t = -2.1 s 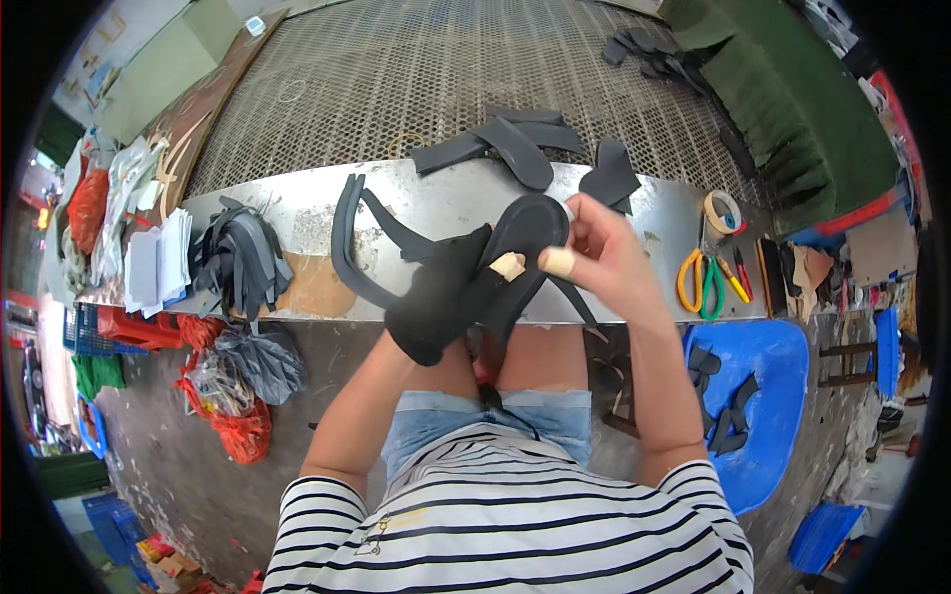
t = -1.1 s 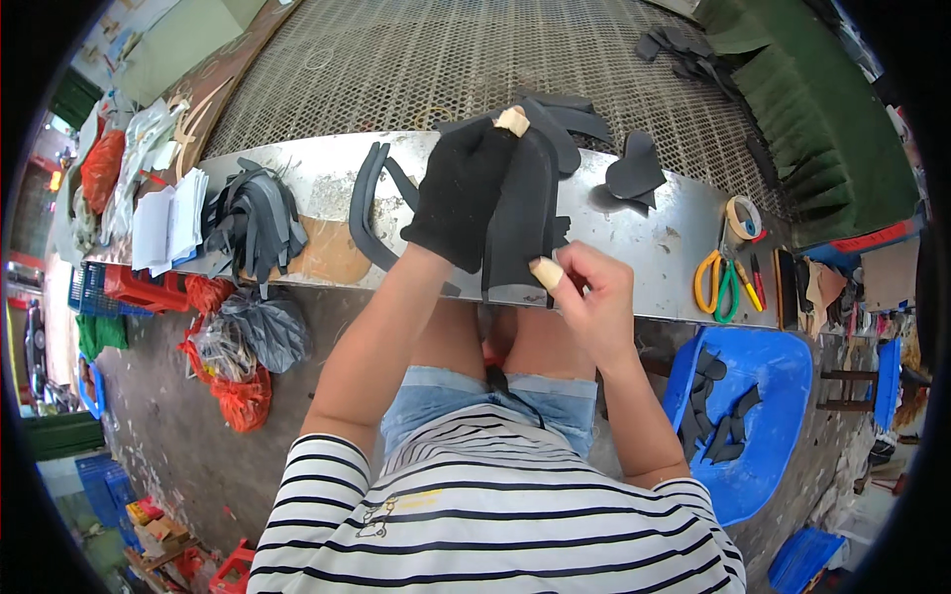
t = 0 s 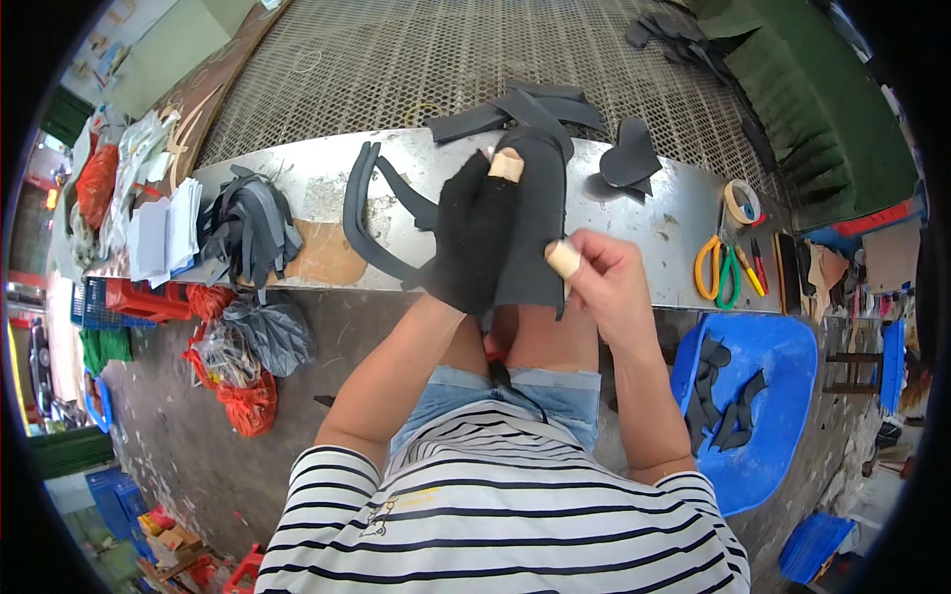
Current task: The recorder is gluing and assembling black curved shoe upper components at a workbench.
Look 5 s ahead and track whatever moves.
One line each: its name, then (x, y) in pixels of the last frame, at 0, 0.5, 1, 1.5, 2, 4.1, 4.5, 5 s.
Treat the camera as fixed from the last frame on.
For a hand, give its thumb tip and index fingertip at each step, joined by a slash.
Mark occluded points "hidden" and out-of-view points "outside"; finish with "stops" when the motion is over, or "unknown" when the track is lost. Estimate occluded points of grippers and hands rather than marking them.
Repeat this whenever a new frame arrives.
black shoe piece with edge trim: (533, 220) (740, 306) hidden hidden hidden hidden hidden hidden
black rounded shoe piece: (630, 153) (630, 153) (630, 153) (630, 153) (630, 153) (649, 231) (605, 175) (525, 248)
black rounded shoe piece: (636, 186) (636, 186) (636, 186) hidden hidden (477, 101) (463, 118) (463, 118)
black curved strip: hidden (552, 238) (509, 234) (571, 221) (628, 245) (704, 344) (673, 311) (621, 260)
black curved strip: (361, 211) (361, 211) (362, 181) (371, 213) (426, 215) hidden hidden (446, 212)
left hand: (509, 165)/(525, 174) (488, 193)/(499, 195) (412, 181)/(421, 185) (451, 213)/(460, 211) (523, 225)/(512, 207) (423, 123)/(440, 108) (499, 194)/(500, 151) (517, 219)/(524, 196)
right hand: (547, 249)/(565, 280) (744, 333)/(752, 320) (580, 245)/(588, 233) (563, 186)/(570, 184) (645, 220)/(655, 202) (704, 254)/(685, 250) (646, 224)/(634, 233) (616, 232)/(607, 219)

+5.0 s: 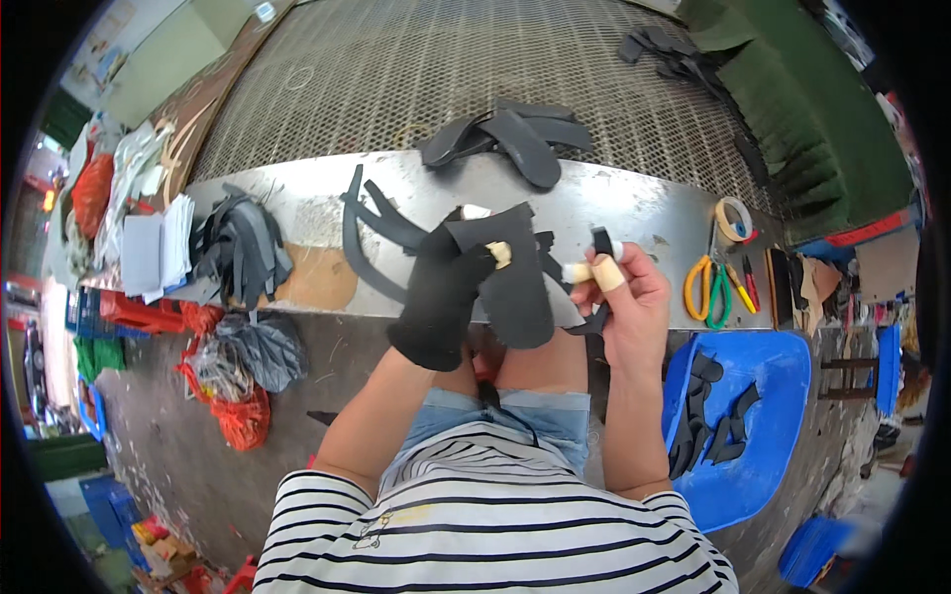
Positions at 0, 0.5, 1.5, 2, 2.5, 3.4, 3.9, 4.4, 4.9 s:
black rounded shoe piece: (510, 275) (534, 283) (522, 250) (507, 237) (536, 266) (537, 275) (542, 298) (546, 294) (566, 244)
black curved strip: (602, 290) (596, 291) (557, 228) (545, 239) (564, 251) (565, 277) (569, 302) (573, 301) (601, 243)
left hand: (500, 248)/(508, 223) (537, 262)/(534, 251) (497, 201)/(497, 189) (453, 181)/(458, 163) (510, 211)/(510, 192) (527, 236)/(530, 222) (541, 269)/(540, 251) (550, 266)/(549, 256) (501, 214)/(442, 138)
right hand: (599, 260)/(590, 246) (596, 248)/(584, 241) (572, 245)/(569, 247) (569, 298)/(572, 291) (557, 293)/(584, 239) (560, 244)/(561, 232) (583, 238)/(567, 234) (584, 223)/(577, 220) (572, 287)/(578, 273)

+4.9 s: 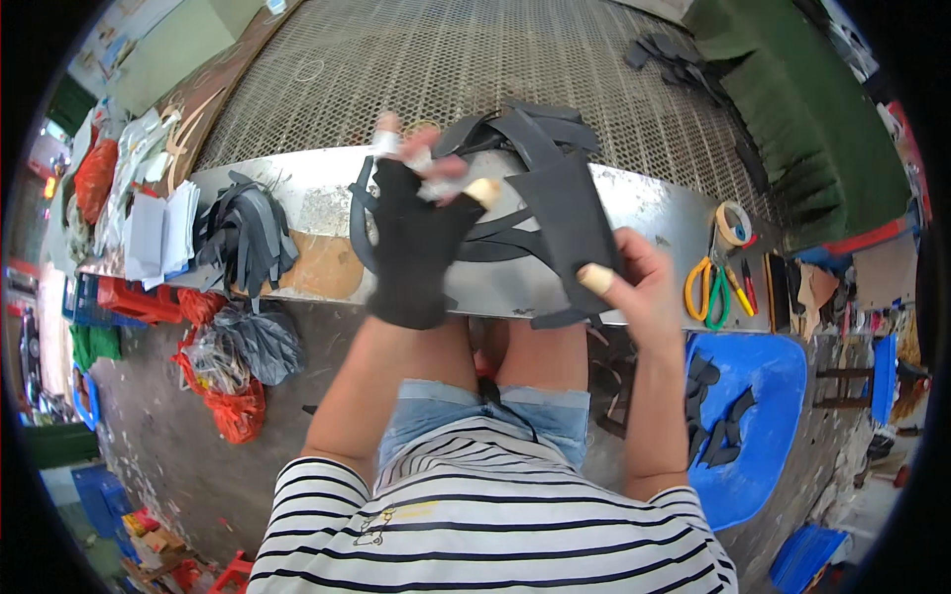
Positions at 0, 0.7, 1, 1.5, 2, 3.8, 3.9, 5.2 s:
black rounded shoe piece: (569, 238) (561, 276) (578, 327) (554, 309) (555, 306) (519, 228) (520, 228) (547, 251)
black curved strip: (602, 238) (607, 218) (586, 259) (620, 283) (632, 234) (485, 132) (486, 132) (574, 189)
left hand: (508, 206)/(452, 132) (529, 315)/(528, 253) (527, 365)/(544, 292) (507, 355)/(513, 285) (551, 327)/(572, 312) (498, 189)/(536, 186) (496, 189)/(534, 184) (531, 221)/(550, 261)
right hand: (574, 280)/(580, 267) (616, 280)/(577, 270) (618, 233)/(580, 239) (649, 284)/(637, 269) (625, 238)/(621, 226) (582, 298)/(579, 277) (583, 298)/(577, 277) (542, 226)/(572, 165)

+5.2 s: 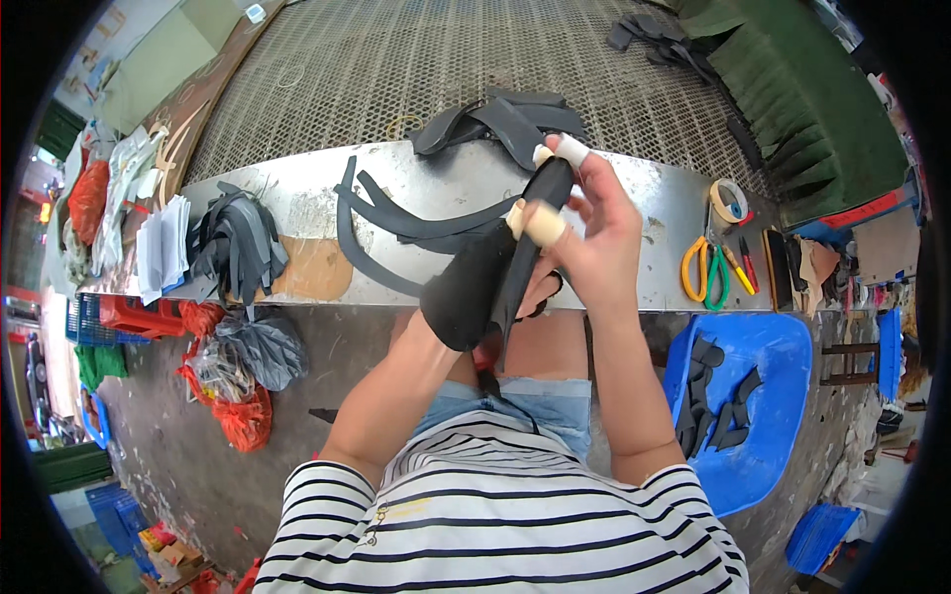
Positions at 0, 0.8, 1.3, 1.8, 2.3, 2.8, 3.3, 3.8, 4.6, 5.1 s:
black rounded shoe piece: (530, 238) (505, 207) (527, 252) (524, 276) (491, 208) (524, 232) (516, 239) (672, 270) hidden hidden
black rounded shoe piece: (513, 131) (513, 131) (513, 131) (513, 131) (513, 131) (513, 131) (513, 131) (513, 131) (480, 126) (354, 163)
black curved strip: (554, 172) (498, 128) (552, 201) (549, 212) (499, 135) (546, 148) (536, 167) (687, 212) hidden hidden
left hand: (512, 207)/(535, 248) (496, 185)/(508, 194) (531, 252)/(522, 235) (533, 239)/(523, 251) (455, 131)/(487, 163) (511, 166)/(530, 171) (495, 181)/(512, 186) (557, 242)/(560, 233) (383, 201)/(389, 198) (364, 142)/(398, 127)
right hand: (523, 211)/(552, 147) (525, 264)/(543, 264) (564, 226)/(564, 220) (556, 226)/(564, 227) (523, 291)/(535, 292) (516, 298)/(508, 321) (535, 238)/(542, 260) (679, 293)/(686, 272) (510, 152)/(536, 114) (454, 193)/(463, 143)

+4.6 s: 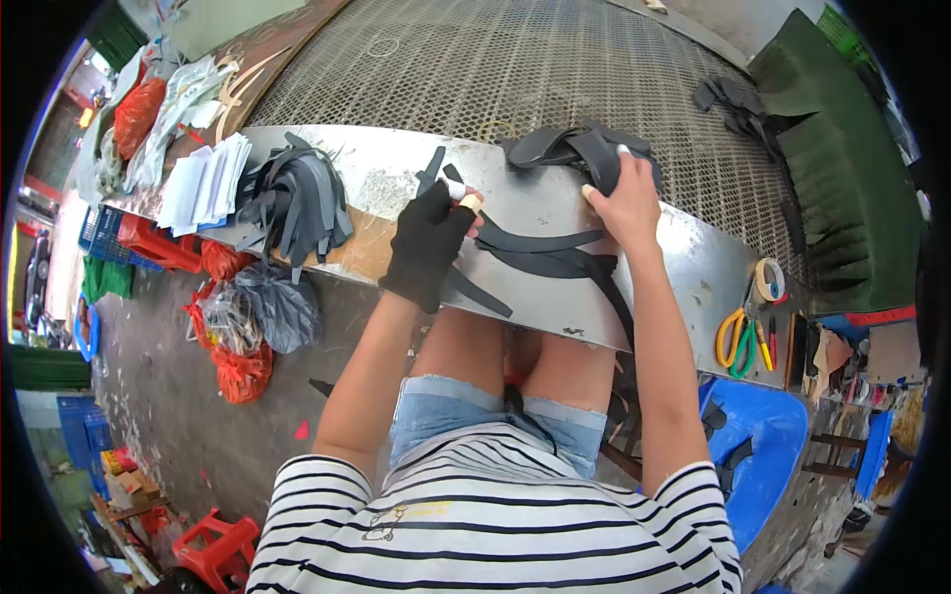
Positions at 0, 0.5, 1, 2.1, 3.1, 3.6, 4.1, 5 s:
black rounded shoe piece: (597, 160) (498, 164) (463, 297) (675, 389) (639, 337) (632, 330) (642, 335) (572, 278)
black curved strip: (520, 244) (520, 244) (520, 244) (628, 315) (644, 330) (636, 323) (624, 307) (596, 275)
left hand: (476, 202)/(479, 200) (480, 140)/(513, 134) (449, 248)/(482, 248) (584, 378)/(606, 354) (589, 285)/(597, 255) (593, 292)/(591, 239) (601, 289)/(606, 242) (528, 208)/(541, 196)
right hand: (594, 186)/(627, 157) (554, 216)/(574, 171) (544, 224)/(546, 208) (703, 315)/(690, 304) (645, 282)/(633, 274) (642, 273)/(629, 277) (621, 265)/(618, 257) (605, 326)/(610, 325)

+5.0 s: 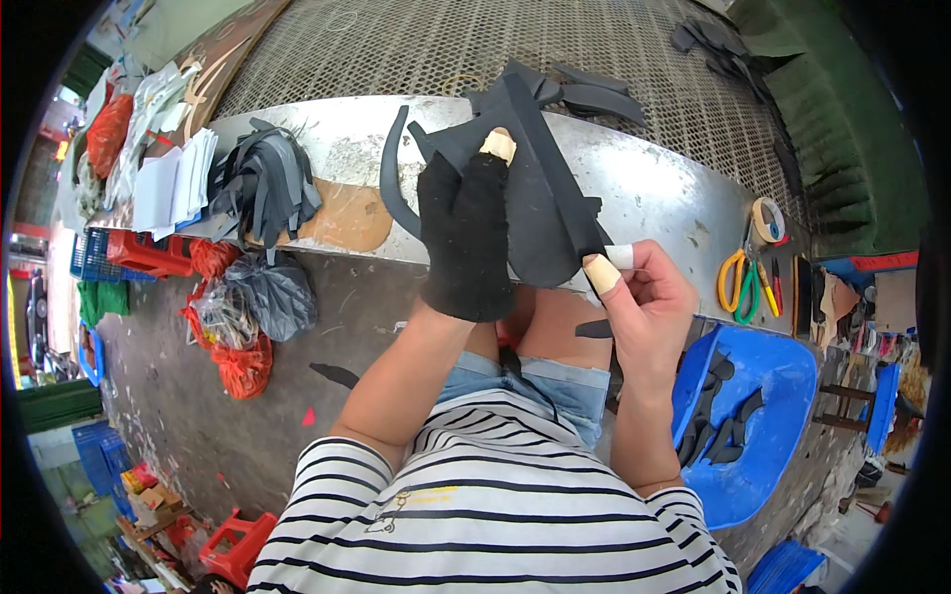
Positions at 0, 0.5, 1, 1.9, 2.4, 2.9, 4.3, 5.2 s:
black rounded shoe piece: (532, 200) (562, 215) (561, 207) (584, 253) (556, 195) (577, 238) (601, 258) (586, 252)
black curved strip: (572, 208) (591, 202) (588, 195) (610, 263) (586, 196) (655, 181) (669, 229) (631, 178)
left hand: (490, 143)/(505, 131) (556, 174)/(580, 168) (541, 170)/(542, 163) (593, 231)/(602, 214) (526, 148)/(510, 117) (548, 293)/(552, 225) (592, 304)/(571, 235) (589, 222)/(598, 237)
right hand: (593, 267)/(598, 266) (587, 244)/(621, 194) (607, 217)/(615, 207) (625, 202)/(612, 207) (568, 257)/(574, 217) (719, 173)/(720, 153) (672, 239)/(659, 223) (654, 260)/(659, 242)

